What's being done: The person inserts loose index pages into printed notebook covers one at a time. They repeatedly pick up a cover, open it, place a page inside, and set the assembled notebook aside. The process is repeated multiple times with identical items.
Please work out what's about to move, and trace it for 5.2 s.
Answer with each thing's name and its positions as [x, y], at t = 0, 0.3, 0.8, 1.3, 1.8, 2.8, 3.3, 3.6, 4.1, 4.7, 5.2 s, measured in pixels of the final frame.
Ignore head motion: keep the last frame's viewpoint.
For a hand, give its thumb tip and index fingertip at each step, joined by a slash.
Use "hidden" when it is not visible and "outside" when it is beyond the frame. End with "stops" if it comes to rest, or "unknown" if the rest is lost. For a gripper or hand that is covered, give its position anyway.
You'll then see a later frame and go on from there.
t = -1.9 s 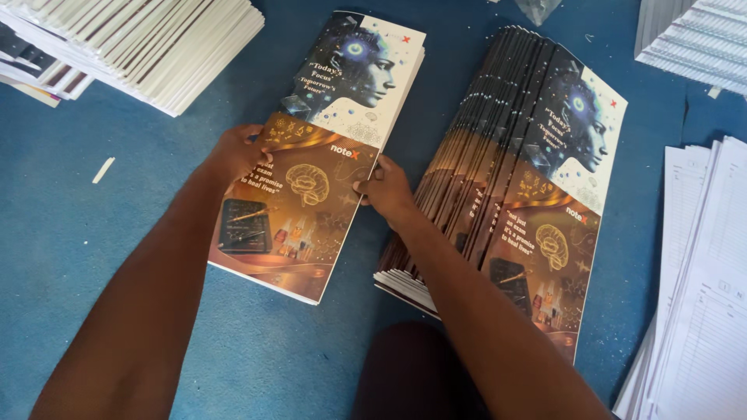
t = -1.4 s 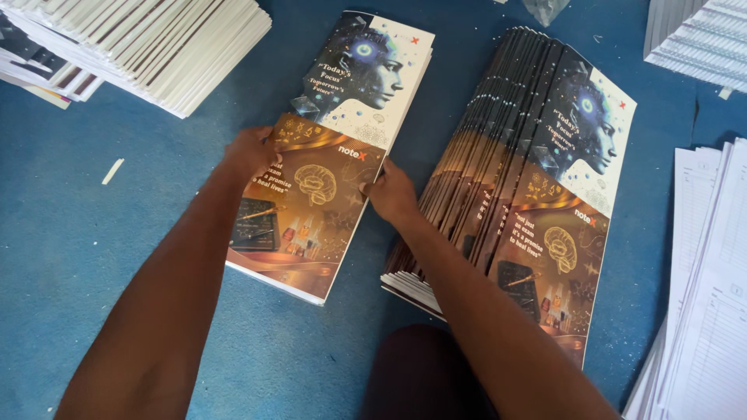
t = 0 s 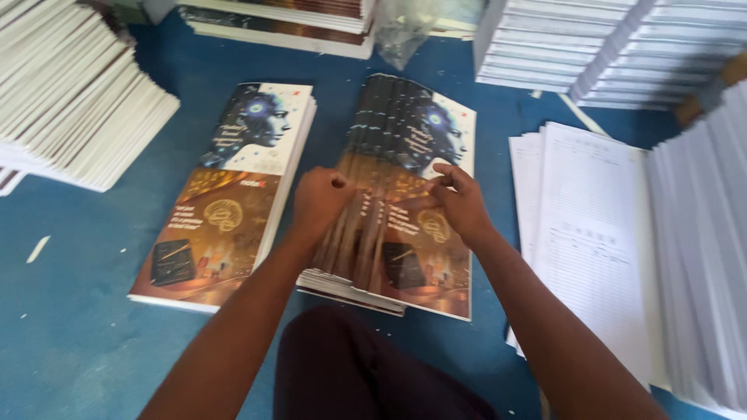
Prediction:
folded index sheet: [589, 239] [589, 239] [589, 239] [574, 243] [594, 244] [543, 227] [540, 230] [539, 230] [572, 237] stops
left hand: [353, 186]/[346, 187] [428, 211]/[425, 201] [508, 274]/[507, 253] [526, 344]/[536, 320] [529, 298]/[526, 288] [469, 256]/[467, 242] [466, 242]/[459, 253] [450, 252]/[442, 252] [470, 248]/[459, 235] [517, 262]/[513, 247] [678, 282]/[667, 270]
right hand: [433, 186]/[433, 166] [511, 238]/[519, 213] [578, 315]/[629, 311] [571, 326]/[618, 345] [566, 306]/[583, 279] [538, 302]/[568, 277] [534, 305]/[567, 279] [535, 306]/[567, 281] [621, 280]/[643, 262] outside outside

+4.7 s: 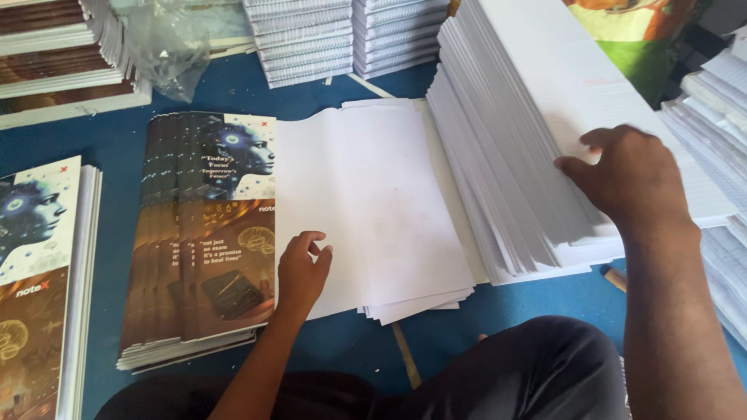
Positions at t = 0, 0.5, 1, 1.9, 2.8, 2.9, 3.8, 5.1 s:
folded index sheet: [360, 210] [360, 210] [360, 210] [360, 210] [360, 210] [360, 210] [336, 210] [359, 196]
bundle of ruled pages: [589, 99] [575, 94] [573, 92] [550, 106] [508, 124] [490, 128] [412, 188] [415, 193]
left hand: [329, 250]/[322, 238] [428, 216]/[426, 208] [484, 204]/[475, 195] [525, 172]/[523, 158] [443, 206]/[446, 186] [424, 211]/[429, 192] [293, 276]/[251, 245] [346, 205]/[351, 205]
right hand: [561, 163]/[587, 138] [560, 156]/[567, 140] [552, 148]/[575, 133] [567, 129]/[616, 160] [534, 125]/[539, 101] [512, 130]/[517, 102] [419, 194]/[422, 169] [400, 206]/[402, 187]

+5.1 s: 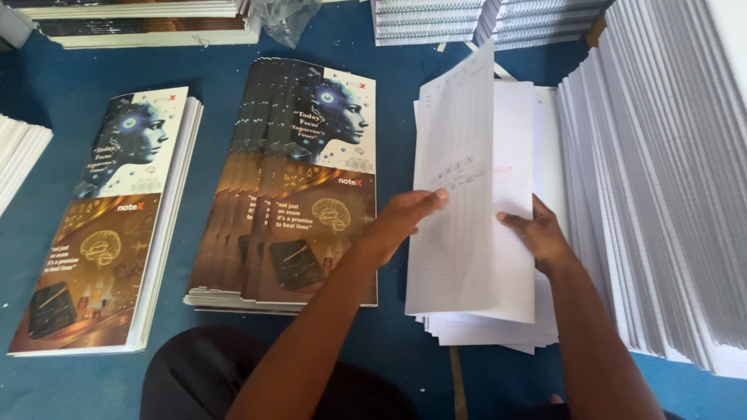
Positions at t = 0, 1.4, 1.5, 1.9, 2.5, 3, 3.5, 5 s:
folded index sheet: [455, 192] [446, 187] [443, 186] [446, 183] [444, 181] [442, 181] [437, 178] [456, 224]
left hand: [443, 202]/[444, 201] [390, 168]/[388, 152] [392, 165]/[389, 147] [394, 161]/[391, 144] [392, 160]/[388, 142] [388, 159]/[397, 159] [398, 157]/[403, 156] [427, 202]/[424, 204]
right hand: [499, 215]/[505, 192] [473, 207]/[479, 182] [471, 208]/[476, 184] [472, 204]/[476, 184] [469, 209]/[473, 187] [466, 208]/[473, 189] [464, 206]/[467, 188] [475, 229]/[484, 224]

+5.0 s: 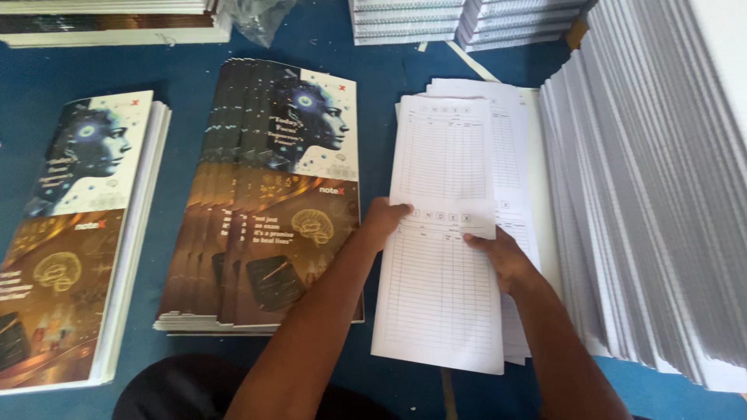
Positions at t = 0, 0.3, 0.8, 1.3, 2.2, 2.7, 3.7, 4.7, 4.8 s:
folded index sheet: [441, 230] [444, 229] [450, 234] [450, 235] [442, 226] [409, 198] [398, 105] hidden hidden
printed noteX notebook cover: [299, 190] [299, 190] [299, 194] [300, 174] [312, 182] [313, 182] [331, 179] [345, 185] [347, 185]
left hand: [411, 206]/[408, 208] [385, 243]/[374, 221] [342, 331]/[346, 275] [338, 275]/[336, 273] [315, 232]/[311, 250] [346, 262]/[339, 268] [265, 193]/[258, 170] [273, 199]/[272, 169] [274, 199]/[274, 168]
right hand: [461, 236]/[470, 229] [464, 235]/[470, 224] [470, 242]/[476, 229] [471, 244]/[477, 231] [468, 232]/[474, 219] [405, 201]/[409, 188] [384, 196]/[382, 182] [389, 204]/[383, 192] [388, 206]/[384, 194]

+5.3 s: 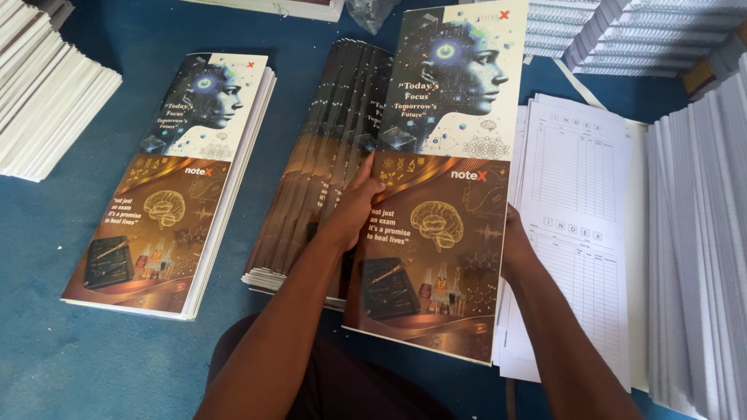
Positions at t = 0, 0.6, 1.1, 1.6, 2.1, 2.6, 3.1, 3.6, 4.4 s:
printed noteX notebook cover: [439, 181] [441, 186] [429, 196] [419, 207] [397, 176] [251, 137] [176, 176] [195, 180] [202, 181]
left hand: [379, 185]/[376, 151] [392, 190]/[382, 152] [383, 192]/[377, 156] [383, 195]/[372, 168] [359, 194]/[356, 175] [186, 158]/[193, 133] [111, 194]/[115, 171] [132, 204]/[131, 188] [150, 205]/[134, 203]
right hand: [486, 204]/[473, 202] [486, 208]/[470, 207] [468, 219]/[460, 211] [453, 230]/[452, 221] [436, 194]/[437, 187] [291, 163]/[292, 154] [207, 203]/[211, 192] [209, 216]/[218, 199] [205, 220]/[224, 203]

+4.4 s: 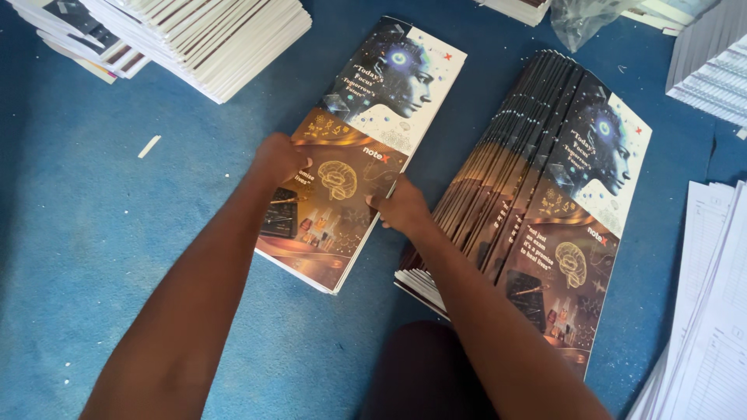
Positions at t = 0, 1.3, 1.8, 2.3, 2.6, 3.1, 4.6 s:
printed noteX notebook cover: [356, 152] [340, 136] stops
folded index sheet: [721, 327] [721, 327] [721, 327] [727, 327] [738, 331] outside [696, 304]
left hand: [309, 162]/[293, 156] [606, 239]/[601, 232] [682, 371]/[692, 352] outside/[681, 399] outside/[683, 399] [711, 380]/[689, 350] [599, 299]/[589, 279]
right hand: [367, 198]/[382, 184] [664, 289]/[678, 262] [721, 409]/outside outside outside [741, 413]/outside [692, 391]/[736, 376]

